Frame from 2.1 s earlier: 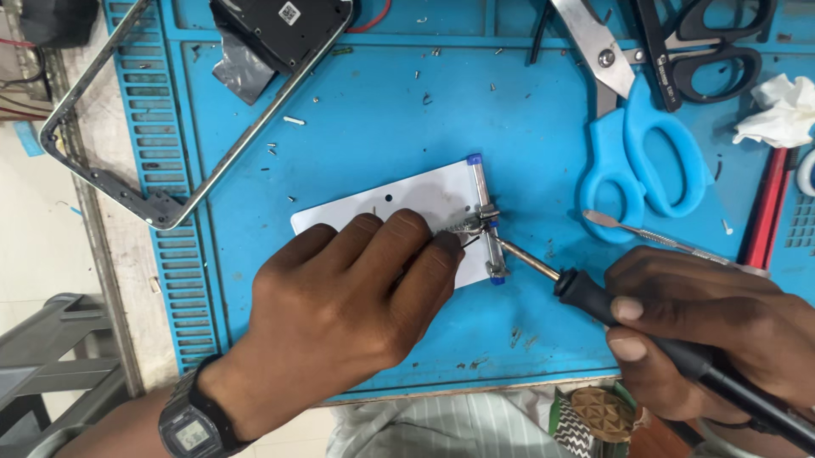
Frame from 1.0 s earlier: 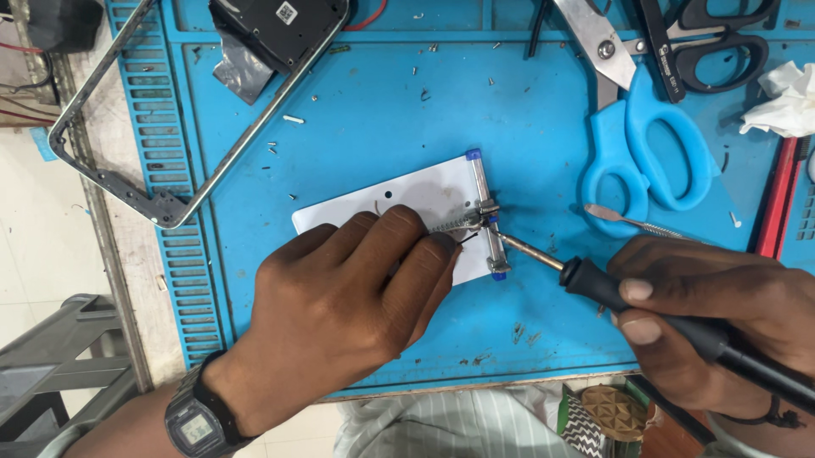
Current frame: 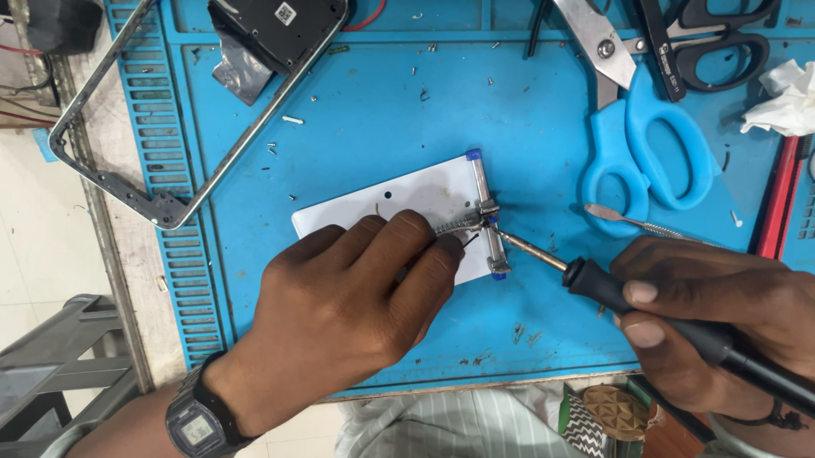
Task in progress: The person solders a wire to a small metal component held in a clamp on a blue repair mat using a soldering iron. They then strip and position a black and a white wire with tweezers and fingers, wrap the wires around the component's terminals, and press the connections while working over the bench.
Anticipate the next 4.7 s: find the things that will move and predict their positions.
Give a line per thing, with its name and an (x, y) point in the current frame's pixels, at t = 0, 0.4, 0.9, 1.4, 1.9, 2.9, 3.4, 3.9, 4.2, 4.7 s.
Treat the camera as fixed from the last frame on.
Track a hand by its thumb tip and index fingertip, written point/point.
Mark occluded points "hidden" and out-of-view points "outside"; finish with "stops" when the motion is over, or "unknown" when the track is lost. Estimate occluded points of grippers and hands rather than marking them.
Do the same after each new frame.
black-handled soldering iron: (665, 321) (665, 317) (656, 315) (653, 311) (649, 313) (649, 318) (653, 320) (656, 320) (653, 322) (645, 319)
left hand: (434, 265)/(438, 251) (450, 263)/(425, 252) (443, 237)/(434, 222) (443, 228)/(421, 232) (442, 229)/(417, 232) (444, 232)/(419, 233) (443, 235)/(420, 234) (441, 234)/(418, 234) (440, 234)/(415, 237) (438, 228)/(416, 232)
right hand: (631, 306)/(617, 275) (633, 303)/(619, 274) (621, 300)/(635, 256) (613, 303)/(643, 272) (601, 303)/(629, 270) (599, 308)/(622, 268) (607, 308)/(602, 274) (613, 309)/(608, 270) (608, 309)/(607, 270) (597, 311)/(603, 278)

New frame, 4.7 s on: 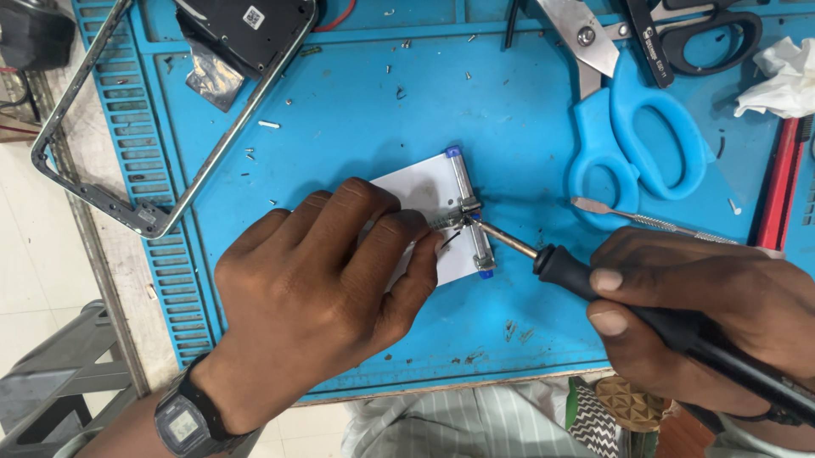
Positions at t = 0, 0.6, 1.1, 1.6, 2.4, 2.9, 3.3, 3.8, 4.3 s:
black-handled soldering iron: (647, 316) (642, 316) (646, 311) (713, 215) (725, 193) (703, 222) (705, 217) (706, 215) (674, 272)
right hand: (597, 309)/(602, 275) (589, 306)/(599, 272) (597, 303)/(598, 270) (765, 196)/(714, 203) (793, 182)/(716, 182) (737, 236)/(700, 206) (759, 217)/(697, 202) (771, 221)/(688, 193) (633, 267)/(635, 220)

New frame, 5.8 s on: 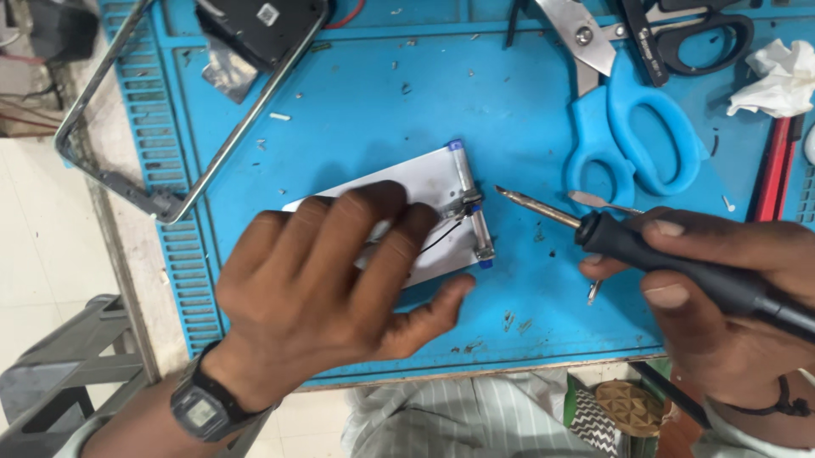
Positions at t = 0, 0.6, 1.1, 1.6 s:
black-handled soldering iron: (688, 270) (752, 138) (808, 212) (767, 279)
white plate clamp with metal spring rail: (395, 221) (411, 202) (401, 205) (409, 208)
left hand: (453, 262)/(407, 212) (471, 197)/(450, 190) (479, 222)/(445, 187) (449, 206)/(432, 175)
right hand: (663, 271)/(668, 221) (802, 203)/(747, 195) (783, 209)/(784, 163) (693, 242)/(728, 199)

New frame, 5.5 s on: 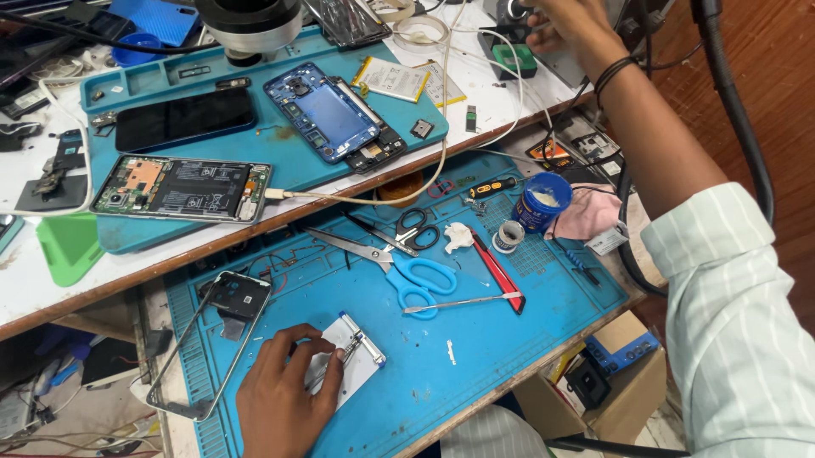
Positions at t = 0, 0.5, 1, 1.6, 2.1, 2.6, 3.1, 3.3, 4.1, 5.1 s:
left hand: (336, 355)/(327, 354) (339, 357)/(331, 354) (363, 354)/(341, 343) (369, 353)/(348, 339) (362, 357)/(347, 345) (346, 367)/(330, 359) (340, 368)/(329, 360) (344, 367)/(332, 355) (329, 360)/(324, 359) (355, 379)/(306, 346)
right hand: outside outside/(513, 13) (479, 336)/(480, 314) (397, 322)/(377, 308) (390, 333)/(375, 316) (391, 342)/(378, 319) (390, 344)/(376, 319) (393, 362)/(373, 320) (392, 369)/(368, 317) (389, 370)/(368, 317)

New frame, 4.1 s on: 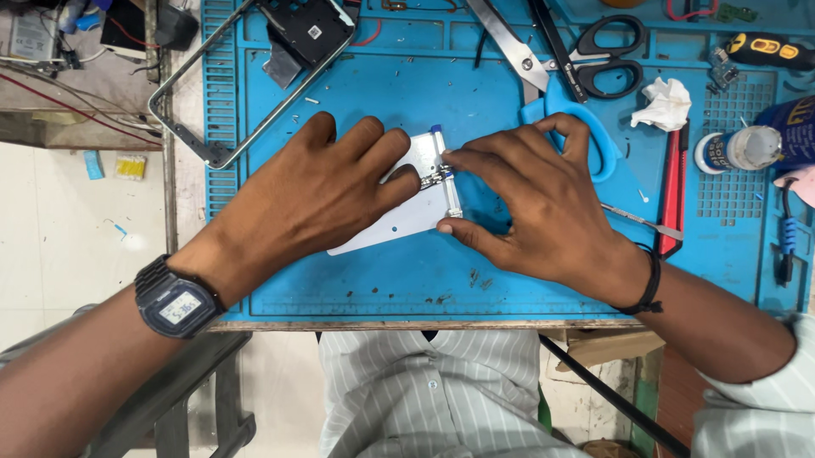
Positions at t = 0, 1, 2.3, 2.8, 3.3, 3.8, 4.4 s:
small component with black and white wires: (436, 178) (436, 178) (434, 179) (448, 195) (467, 202) (464, 212) (461, 214)
left hand: (380, 183)/(375, 179) (400, 221)/(362, 153) (425, 192)/(412, 169) (434, 202)/(425, 195) (435, 198)/(442, 193) (435, 209)/(435, 224) (441, 314)/(404, 295)
right hand: (444, 230)/(450, 159) (441, 231)/(450, 159) (465, 187)/(455, 165) (469, 195)/(471, 175) (483, 205)/(485, 184) (483, 216)/(478, 195) (491, 208)/(489, 191)

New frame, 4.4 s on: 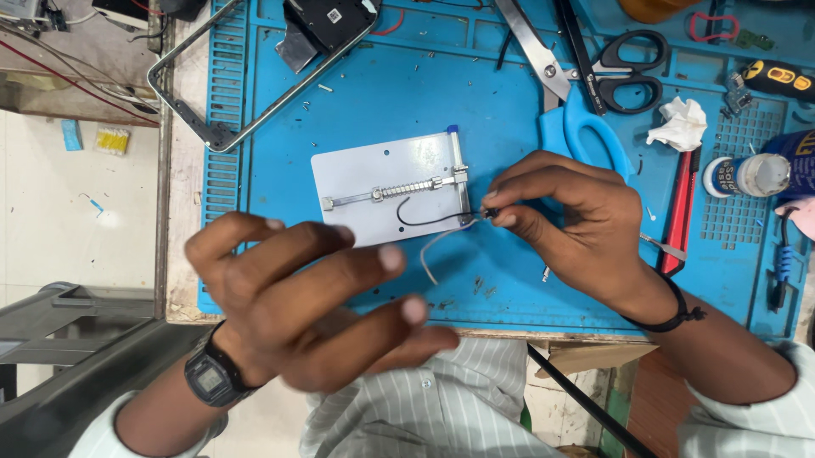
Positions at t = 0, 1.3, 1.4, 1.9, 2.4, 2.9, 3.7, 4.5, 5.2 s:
small component with black and white wires: (471, 220) (519, 263) (520, 263) (505, 275) (471, 281) (489, 272) (476, 270) (480, 266) (487, 266)
black tweezers: (582, 56) (582, 56) (582, 56) (582, 56) (582, 56) (557, 26) (590, 174) (624, 288) (629, 282)
left hand: (446, 321)/(409, 300) (510, 266)/(498, 248) (508, 267)/(497, 249) (495, 281)/(489, 260) (466, 267)/(460, 257) (480, 265)/(476, 256) (467, 257)/(459, 248) (471, 253)/(468, 245) (479, 256)/(470, 247)
right hand: (497, 214)/(497, 197) (527, 251)/(528, 237) (527, 254)/(528, 237) (508, 274)/(509, 252) (573, 129)/(575, 116) (568, 70)/(578, 27) (537, 171)/(554, 151) (569, 287)/(571, 254) (591, 273)/(583, 254)

